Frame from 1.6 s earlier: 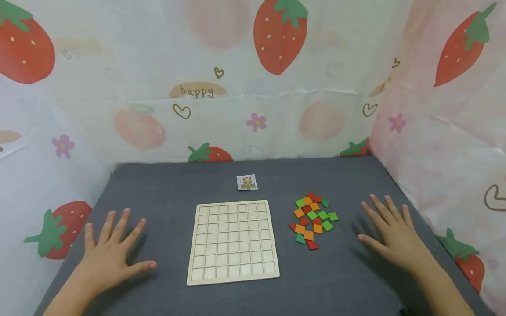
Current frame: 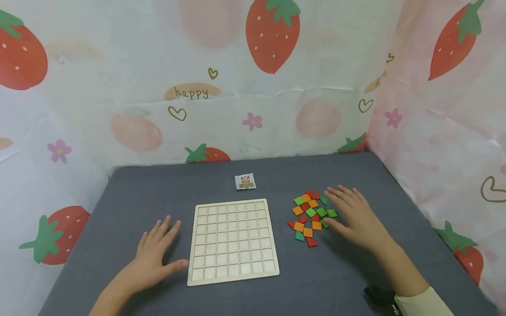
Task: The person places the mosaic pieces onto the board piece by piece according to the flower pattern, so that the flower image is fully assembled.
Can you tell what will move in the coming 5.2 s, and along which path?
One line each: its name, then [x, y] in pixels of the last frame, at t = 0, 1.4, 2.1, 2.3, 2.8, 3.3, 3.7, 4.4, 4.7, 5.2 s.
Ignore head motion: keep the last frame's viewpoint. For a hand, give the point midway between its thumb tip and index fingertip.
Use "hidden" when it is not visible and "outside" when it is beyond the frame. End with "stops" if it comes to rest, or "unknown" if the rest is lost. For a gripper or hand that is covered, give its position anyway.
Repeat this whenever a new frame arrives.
red triangle mosaic piece: [291, 224] [291, 224] [290, 225] [290, 226] [290, 226] [289, 224] [287, 217] [268, 209] [259, 208] [248, 210]
left hand: [187, 235] [197, 248] [197, 249] stops
right hand: [317, 204] [286, 215] [283, 221] [283, 222] [284, 221] [282, 221] [281, 216] [263, 208] [255, 207] [243, 208]

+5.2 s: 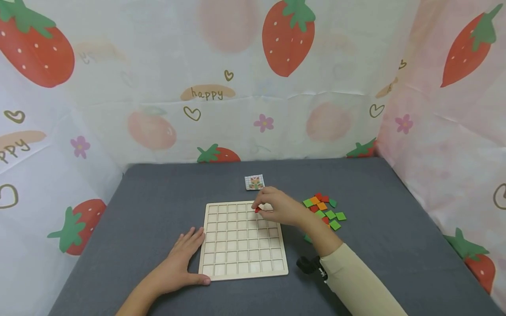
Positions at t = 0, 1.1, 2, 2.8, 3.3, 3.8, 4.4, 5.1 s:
red triangle mosaic piece: [258, 210] [242, 214] stops
right hand: [253, 207] [237, 212] [237, 212] [236, 212] [237, 210] [247, 197] [258, 199] [287, 199]

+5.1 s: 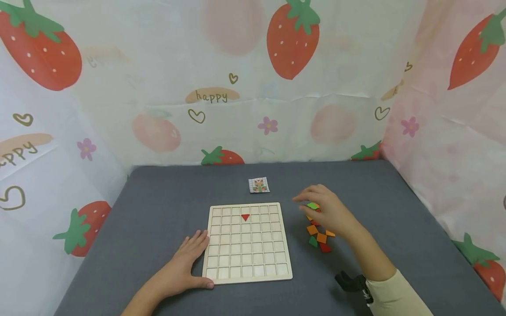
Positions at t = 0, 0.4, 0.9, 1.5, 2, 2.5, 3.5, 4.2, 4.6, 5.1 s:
red quarter-circle mosaic piece: [329, 202] [329, 202] [329, 202] [329, 202] [330, 201] [330, 201] [330, 201] [305, 192] [281, 197] [254, 205]
right hand: [291, 202] [302, 198] [313, 197] [321, 196] [321, 199] [320, 198] [322, 200] [298, 193] [274, 197] [250, 205]

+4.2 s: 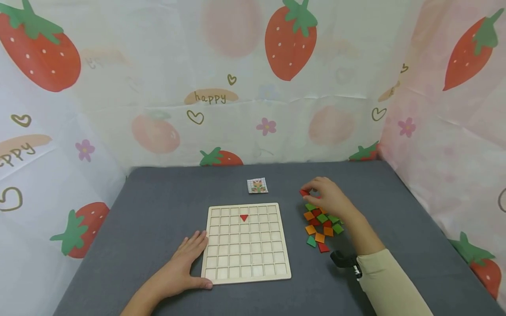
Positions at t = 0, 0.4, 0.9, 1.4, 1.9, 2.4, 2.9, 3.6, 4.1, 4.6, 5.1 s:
red quarter-circle mosaic piece: [304, 192] [280, 198] [253, 205] [242, 214] [239, 216] [238, 216] [236, 217] stops
right hand: [297, 193] [272, 197] [249, 205] [238, 213] [236, 215] [235, 215] [233, 215] stops

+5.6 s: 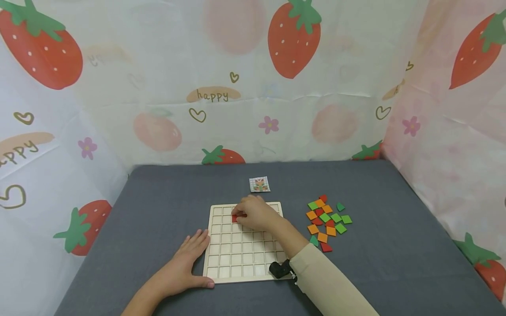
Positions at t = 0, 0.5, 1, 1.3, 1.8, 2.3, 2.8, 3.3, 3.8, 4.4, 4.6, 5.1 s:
right hand: [233, 213] [232, 214] [233, 215] [233, 215] [236, 212] [238, 212] [246, 204] [265, 202] [281, 203] [302, 199] [308, 197] [317, 196]

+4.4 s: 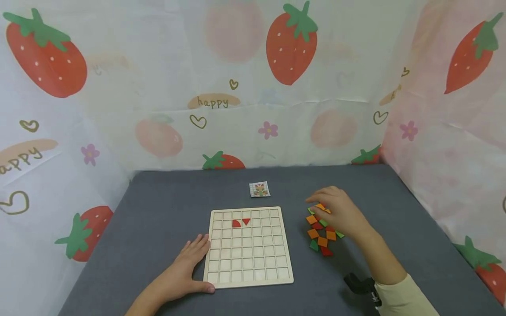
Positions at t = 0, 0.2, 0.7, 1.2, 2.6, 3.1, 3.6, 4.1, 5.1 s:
red quarter-circle mosaic piece: [330, 228] [330, 228] [330, 228] [330, 228] [330, 228] [329, 227] [327, 226] [327, 225] [299, 208]
right hand: [302, 203] [307, 202] [317, 200] [320, 201] [318, 223] [318, 223] [316, 222] [316, 221] [291, 206]

